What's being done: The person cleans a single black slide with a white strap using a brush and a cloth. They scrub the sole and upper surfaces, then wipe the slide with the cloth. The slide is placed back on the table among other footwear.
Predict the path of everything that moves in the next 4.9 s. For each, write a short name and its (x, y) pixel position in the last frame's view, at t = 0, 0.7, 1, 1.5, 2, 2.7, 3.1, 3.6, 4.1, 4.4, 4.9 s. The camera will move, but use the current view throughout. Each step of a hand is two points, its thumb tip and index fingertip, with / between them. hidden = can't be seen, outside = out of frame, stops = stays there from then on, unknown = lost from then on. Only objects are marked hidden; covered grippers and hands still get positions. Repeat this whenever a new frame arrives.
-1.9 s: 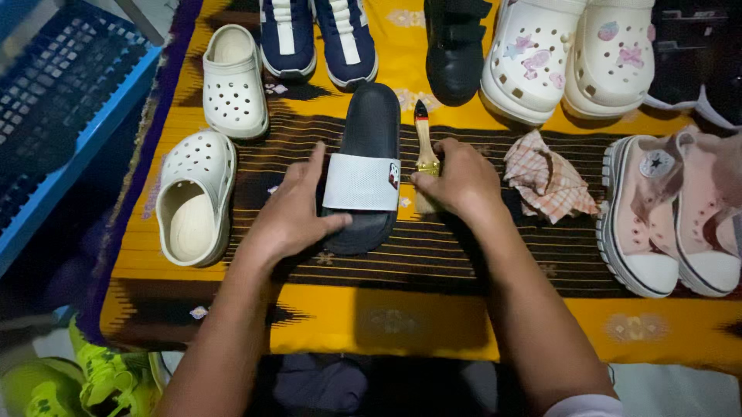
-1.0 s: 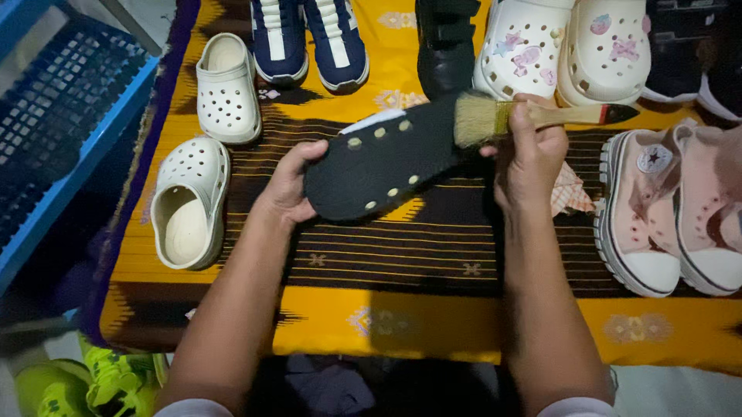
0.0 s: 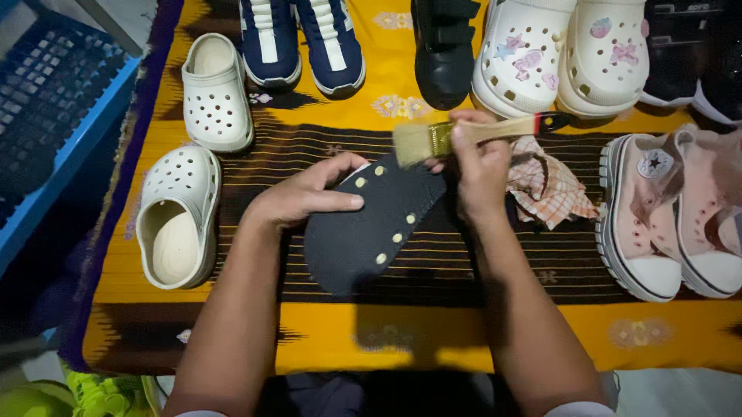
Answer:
black slide with white strap: (378, 214) (391, 211) (388, 205) (344, 170) (339, 184) (350, 162) (349, 173) (350, 176) stops
wooden-handled paintbrush: (478, 133) (468, 151) (464, 152) (474, 153) (491, 138) (481, 146) (483, 146) (475, 148) (446, 165) (525, 130) (452, 157)
left hand: (357, 208)/(373, 175) (370, 212)/(402, 161) (379, 225)/(386, 131) (332, 172)/(338, 109) (328, 176)/(329, 124) (324, 197)/(335, 117) (325, 195)/(339, 128) (329, 197)/(344, 129) (332, 201)/(348, 133) stops
right hand: (459, 125)/(455, 115) (448, 155)/(441, 143) (439, 152)/(434, 136) (454, 148)/(452, 132) (474, 131)/(471, 119) (450, 154)/(458, 135) (448, 150)/(459, 134) (439, 157)/(446, 137) (414, 183)/(422, 158) (494, 127)/(508, 115) (421, 172)/(430, 152)

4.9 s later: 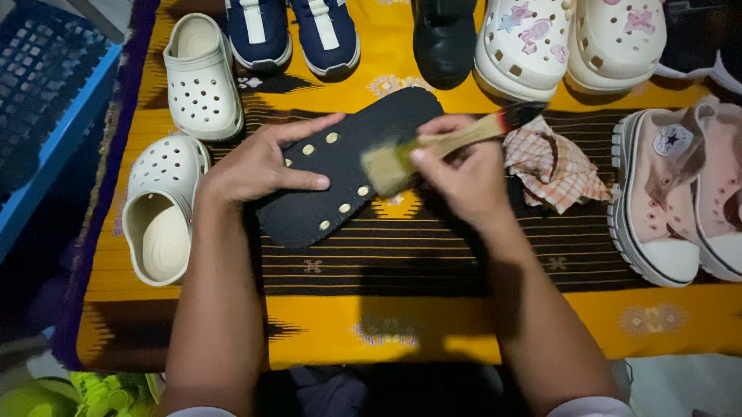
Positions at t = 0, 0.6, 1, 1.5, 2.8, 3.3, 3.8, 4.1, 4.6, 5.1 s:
black slide with white strap: (349, 166) (353, 172) (355, 174) (361, 181) (360, 183) (359, 179) (361, 175) (359, 172) (358, 172) (353, 170)
wooden-handled paintbrush: (452, 141) (477, 129) (480, 131) (519, 119) (475, 131) (563, 112) (542, 108) (537, 109) (548, 109) (530, 111)
left hand: (329, 191)/(345, 118) (332, 198)/(352, 122) (329, 188)/(350, 124) (335, 191)/(359, 132) (334, 194)/(360, 133) (333, 193)/(356, 130) (332, 187)/(353, 129) (332, 188)/(352, 127) (331, 183)/(351, 125) (327, 178)/(345, 121)
right hand: (420, 157)/(429, 137) (439, 137)/(453, 119) (450, 135)/(464, 115) (488, 112)/(502, 97) (441, 138)/(457, 118) (522, 104)/(539, 92) (500, 112)/(515, 101) (497, 119)/(508, 103) (504, 112)/(518, 97) (484, 116)/(498, 103)

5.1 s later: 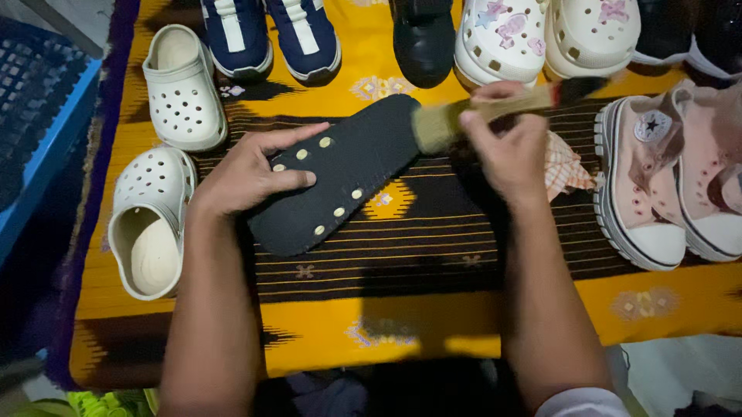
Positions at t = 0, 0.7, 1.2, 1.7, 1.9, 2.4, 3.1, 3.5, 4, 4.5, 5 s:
black slide with white strap: (339, 174) (338, 174) (338, 175) (337, 179) (337, 178) (339, 181) (351, 190) (346, 186) (340, 181) (337, 166) (348, 126)
wooden-handled paintbrush: (510, 107) (512, 105) (447, 134) (426, 148) (482, 120) (508, 112) (472, 125) (535, 107) (511, 107) (524, 105) (406, 162)
left hand: (312, 184)/(327, 125) (312, 183)/(328, 127) (312, 184)/(329, 129) (312, 189)/(332, 134) (311, 187)/(331, 133) (312, 190)/(334, 134) (325, 204)/(349, 143) (322, 199)/(342, 139) (313, 193)/(332, 135) (309, 176)/(319, 118) (305, 109)/(316, 92)
right hand: (466, 113)/(478, 100) (469, 113)/(482, 93) (413, 153)/(421, 130) (397, 161)/(405, 137) (440, 125)/(455, 104) (460, 112)/(475, 95) (438, 128)/(452, 110) (492, 102)/(505, 93) (476, 108)/(489, 92) (481, 103)/(499, 87) (392, 160)/(390, 143)

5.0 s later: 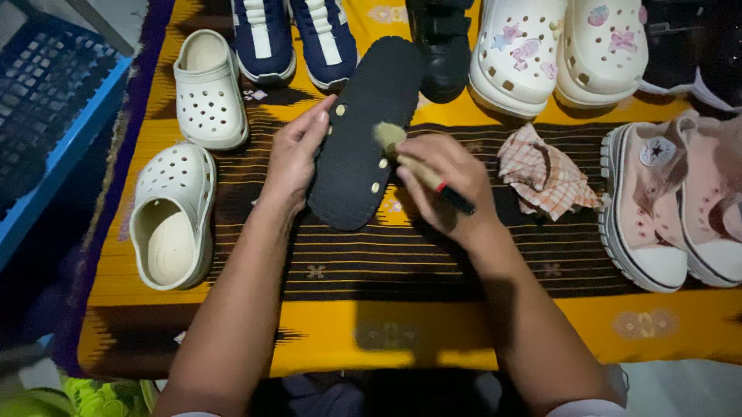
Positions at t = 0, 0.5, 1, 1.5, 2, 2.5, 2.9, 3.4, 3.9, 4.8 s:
black slide with white strap: (365, 133) (360, 117) (366, 104) (383, 108) (378, 108) (374, 109) (380, 106) (370, 98) (365, 102) (357, 88)
wooden-handled paintbrush: (423, 170) (444, 168) (470, 145) (508, 129) (450, 150) (511, 133) (461, 145) (532, 132) (488, 136) (519, 135)
left hand: (326, 114)/(337, 100) (318, 107)/(303, 84) (349, 124)/(356, 118) (351, 129)/(366, 129) (347, 126)/(360, 128) (348, 123)/(360, 114) (363, 133)/(367, 106) (350, 126)/(356, 99) (342, 120)/(349, 94) (347, 127)/(324, 85)
right hand: (409, 168)/(409, 152) (414, 164)/(415, 142) (449, 142)/(455, 128) (480, 119)/(483, 111) (434, 150)/(439, 134) (475, 124)/(490, 111) (428, 152)/(442, 130) (482, 126)/(501, 115) (443, 141)/(461, 125) (472, 129)/(495, 114)

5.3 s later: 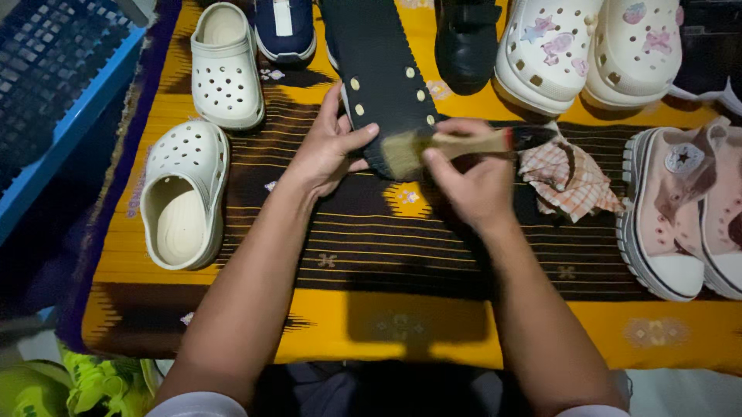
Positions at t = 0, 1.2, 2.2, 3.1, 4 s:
black slide with white strap: (379, 70) (371, 73) (360, 58) (368, 69) (371, 61)
wooden-handled paintbrush: (467, 146) (481, 165) (508, 154) (448, 157) (468, 140)
left hand: (374, 131)/(351, 84) (356, 113)/(346, 69) (351, 109)/(329, 68) (350, 104)/(339, 78) (333, 85)/(347, 73)
right hand: (430, 155)/(443, 131) (438, 174)/(446, 150) (463, 161)/(476, 136) (420, 169)/(426, 147) (430, 146)/(443, 125)

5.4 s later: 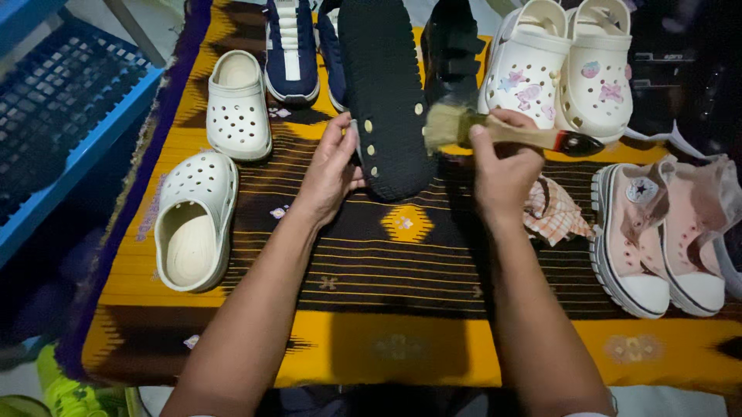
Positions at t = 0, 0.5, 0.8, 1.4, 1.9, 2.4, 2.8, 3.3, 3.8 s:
black slide with white strap: (386, 93) (387, 94) (392, 92) (369, 101) (379, 97) (377, 99) (384, 105) (389, 124) (366, 98)
wooden-handled paintbrush: (512, 134) (496, 117) (484, 113) (533, 118) (456, 115) (451, 110) (506, 56) (511, 21) (571, 53)
left hand: (353, 130)/(362, 115) (372, 152)/(359, 114) (374, 154)/(362, 114) (367, 139)/(352, 108) (385, 156)/(368, 119) (384, 154)/(366, 117) (386, 154)/(363, 140) (389, 166)/(378, 136) (364, 158)/(345, 116)
right hand: (477, 125)/(494, 109) (457, 112)/(474, 95) (444, 118)/(463, 94) (483, 108)/(507, 89) (409, 120)/(425, 92) (406, 114)/(426, 82) (459, 52)/(487, 27) (453, 13)/outside (544, 45)/(561, 26)

